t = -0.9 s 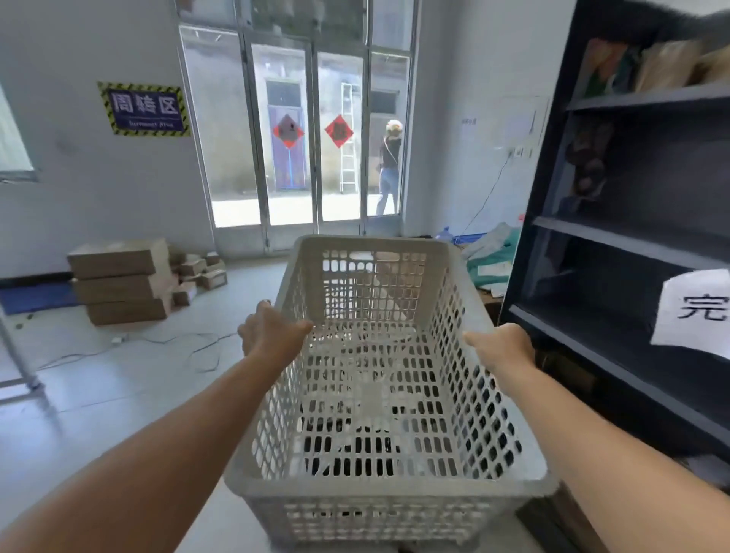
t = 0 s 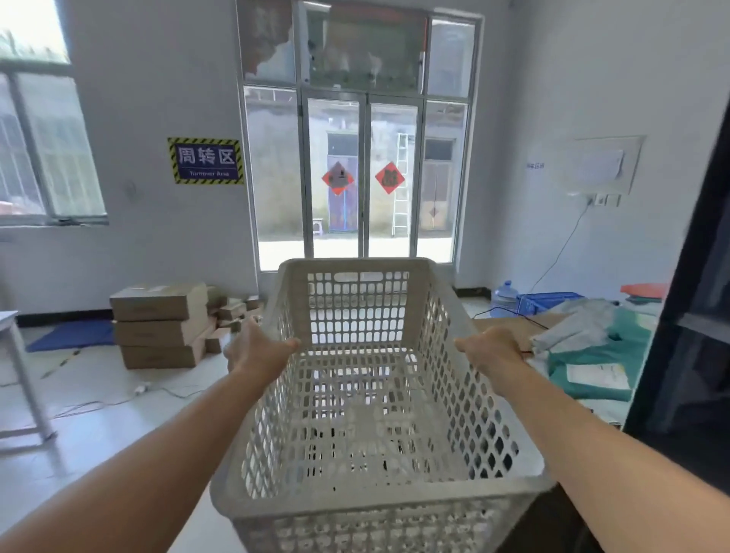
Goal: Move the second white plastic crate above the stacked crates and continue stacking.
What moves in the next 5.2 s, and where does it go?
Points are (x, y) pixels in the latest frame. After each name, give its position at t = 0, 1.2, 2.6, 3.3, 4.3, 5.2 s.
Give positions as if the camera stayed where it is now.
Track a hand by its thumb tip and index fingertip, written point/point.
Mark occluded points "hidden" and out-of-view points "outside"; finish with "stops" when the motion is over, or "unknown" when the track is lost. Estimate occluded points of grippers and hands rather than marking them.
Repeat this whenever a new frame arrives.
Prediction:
white plastic crate: (367, 401) (369, 381) (369, 387) (369, 399) (360, 399) (362, 407)
left hand: (303, 341)/(260, 326) (308, 367)/(278, 339) (287, 382)/(280, 362) (281, 384)/(276, 376) (327, 391)/(324, 392) (354, 432)/(319, 377)
right hand: (457, 343)/(466, 351) (446, 360)/(444, 333) (461, 363)/(461, 347) (444, 368)/(447, 393) (392, 390)/(397, 392) (400, 435)/(423, 379)

